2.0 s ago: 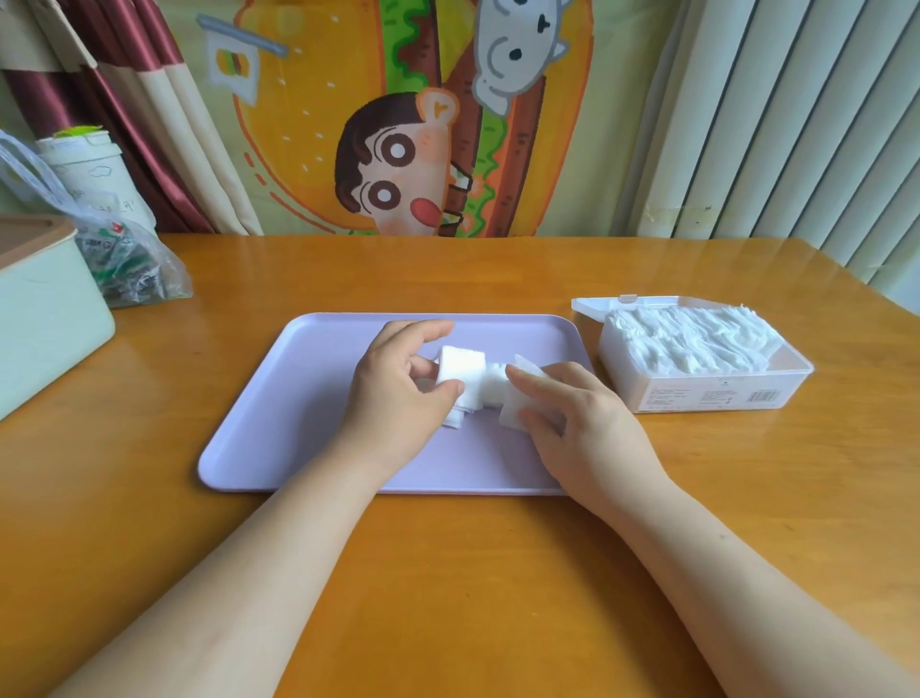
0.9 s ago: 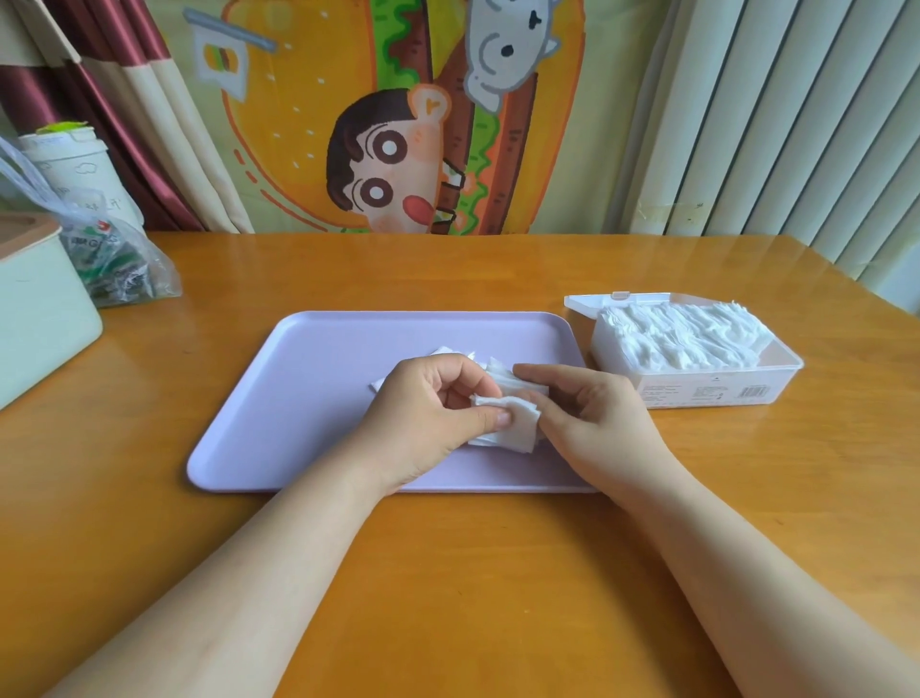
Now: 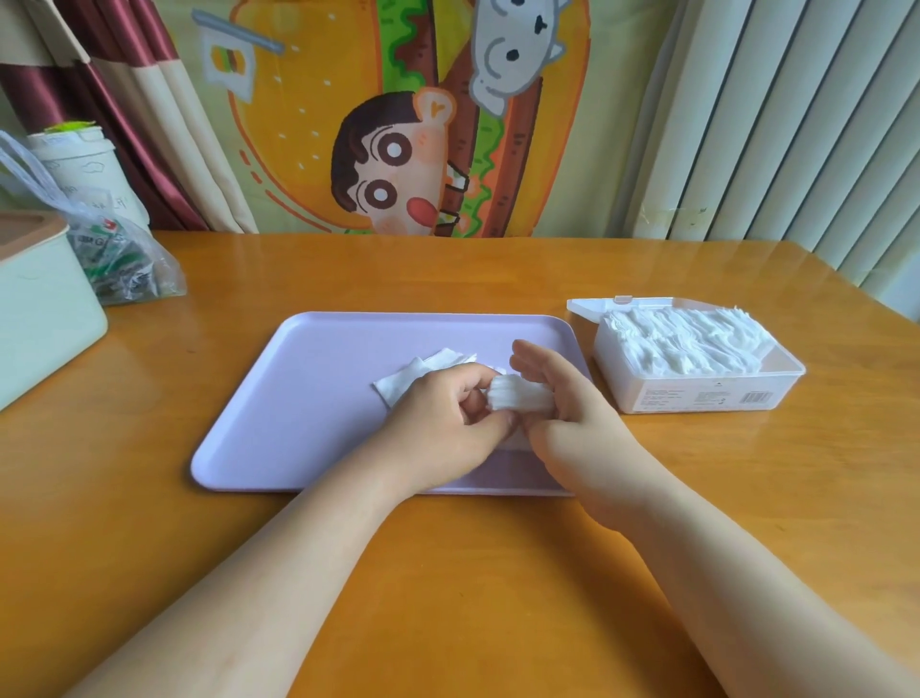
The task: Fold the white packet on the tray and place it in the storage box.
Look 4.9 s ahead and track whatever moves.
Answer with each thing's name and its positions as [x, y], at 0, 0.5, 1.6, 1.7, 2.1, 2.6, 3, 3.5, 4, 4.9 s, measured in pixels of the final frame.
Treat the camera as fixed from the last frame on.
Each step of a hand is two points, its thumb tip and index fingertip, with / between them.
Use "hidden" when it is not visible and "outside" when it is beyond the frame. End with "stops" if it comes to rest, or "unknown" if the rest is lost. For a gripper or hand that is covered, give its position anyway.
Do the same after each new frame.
stack of white cotton pads: [519, 399] [539, 388] [518, 388] [518, 389] [518, 403] [535, 389] [538, 389] [539, 388] [541, 378] [524, 394]
white cotton pad: [397, 383] [404, 379] [513, 429] [511, 428] [514, 430] hidden hidden hidden hidden hidden
white cotton pad: [444, 360] [444, 360] [444, 360] [444, 360] [444, 360] [444, 360] [444, 360] [466, 321] [542, 413] [519, 401]
left hand: [509, 412]/[514, 402] [417, 384]/[400, 379] [510, 424]/[500, 407] [511, 423]/[501, 408] [520, 420]/[490, 409] [435, 388]/[420, 382] [444, 397]/[438, 344] [443, 334]/[461, 332] [517, 403]/[519, 392] [481, 371]/[484, 358]
right hand: [540, 427]/[517, 343] [548, 394]/[537, 353] [531, 413]/[528, 369] [528, 411]/[524, 372] [517, 403]/[514, 376] [542, 397]/[541, 351] [542, 395]/[542, 353] [542, 391]/[545, 350] [545, 394]/[543, 358] [533, 400]/[532, 352]

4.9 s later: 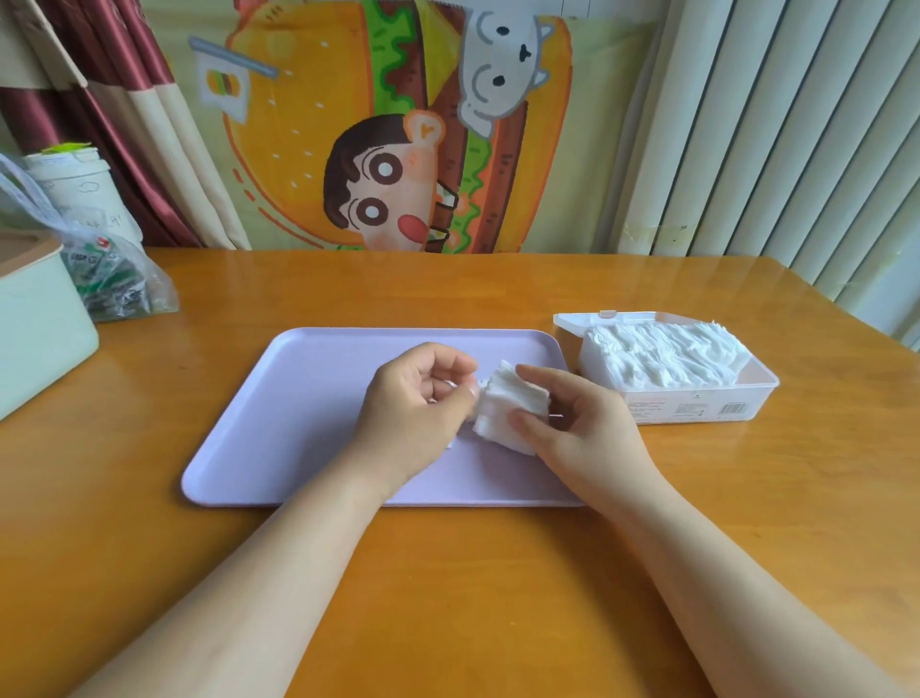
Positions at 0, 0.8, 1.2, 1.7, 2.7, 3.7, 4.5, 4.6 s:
stack of white cotton pads: [510, 407] [523, 398] [529, 397] [519, 405] [580, 354] [758, 333] [714, 338] [715, 337]
white cotton pad: hidden [427, 382] [485, 409] [502, 428] hidden hidden hidden hidden
left hand: [468, 385]/[471, 372] [431, 386]/[435, 354] [479, 420]/[492, 390] [503, 429]/[509, 391] [560, 361]/[567, 329] [717, 370]/[728, 363] [692, 371]/[716, 379] [691, 377]/[720, 379]
right hand: [519, 413]/[517, 366] [533, 403]/[535, 357] [515, 408]/[533, 364] [517, 415]/[518, 376] [576, 362]/[564, 350] [721, 347]/[767, 354] [737, 359]/[746, 357] [736, 364]/[750, 364]

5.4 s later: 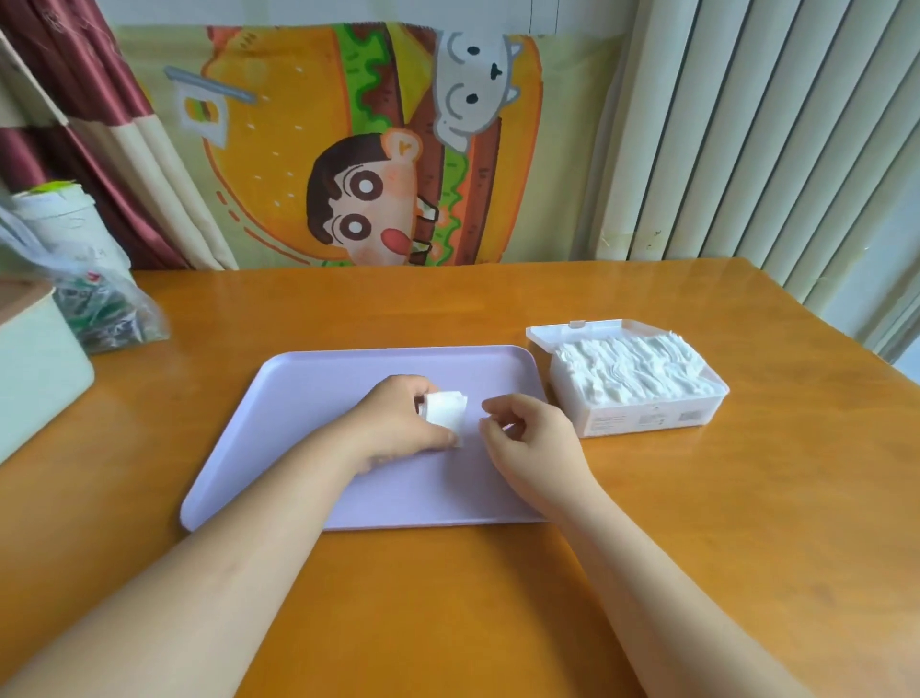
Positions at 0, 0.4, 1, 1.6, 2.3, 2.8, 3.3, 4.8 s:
white cotton pad: [444, 413] [474, 398] [485, 413] [474, 415] [729, 343] [753, 351] [733, 357] [688, 353]
left hand: [462, 442]/[445, 416] [466, 395]/[473, 382] [466, 414]/[475, 393] [477, 406]/[482, 385] [663, 363]/[686, 351] [707, 380]/[728, 368] [697, 386]/[696, 381] [672, 396]/[690, 387]
right hand: [489, 420]/[482, 408] [505, 404]/[494, 398] [508, 398]/[502, 398] [490, 404]/[502, 413] [731, 348]/[723, 362] [742, 367]/[731, 365] [715, 374]/[734, 381] [689, 371]/[706, 374]

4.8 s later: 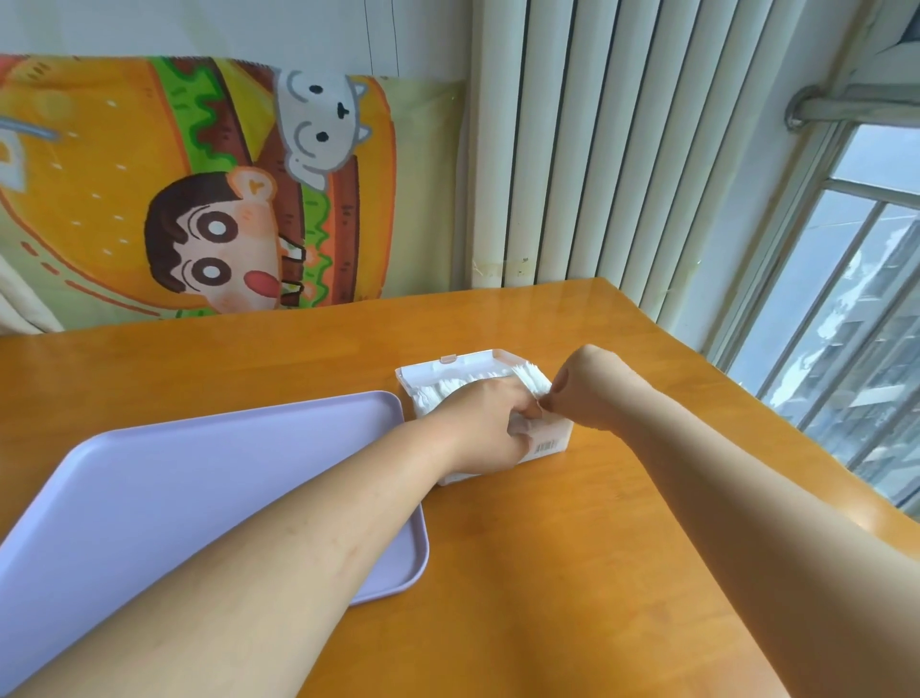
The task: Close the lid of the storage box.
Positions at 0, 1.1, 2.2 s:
hinged plastic storage box lid: [457, 367] [468, 331] [493, 397]
left hand: [525, 430]/[543, 417] [415, 390]/[415, 356] [459, 445]/[474, 402]
right hand: [543, 401]/[559, 401] [569, 368]/[545, 397] [557, 402]/[559, 399]

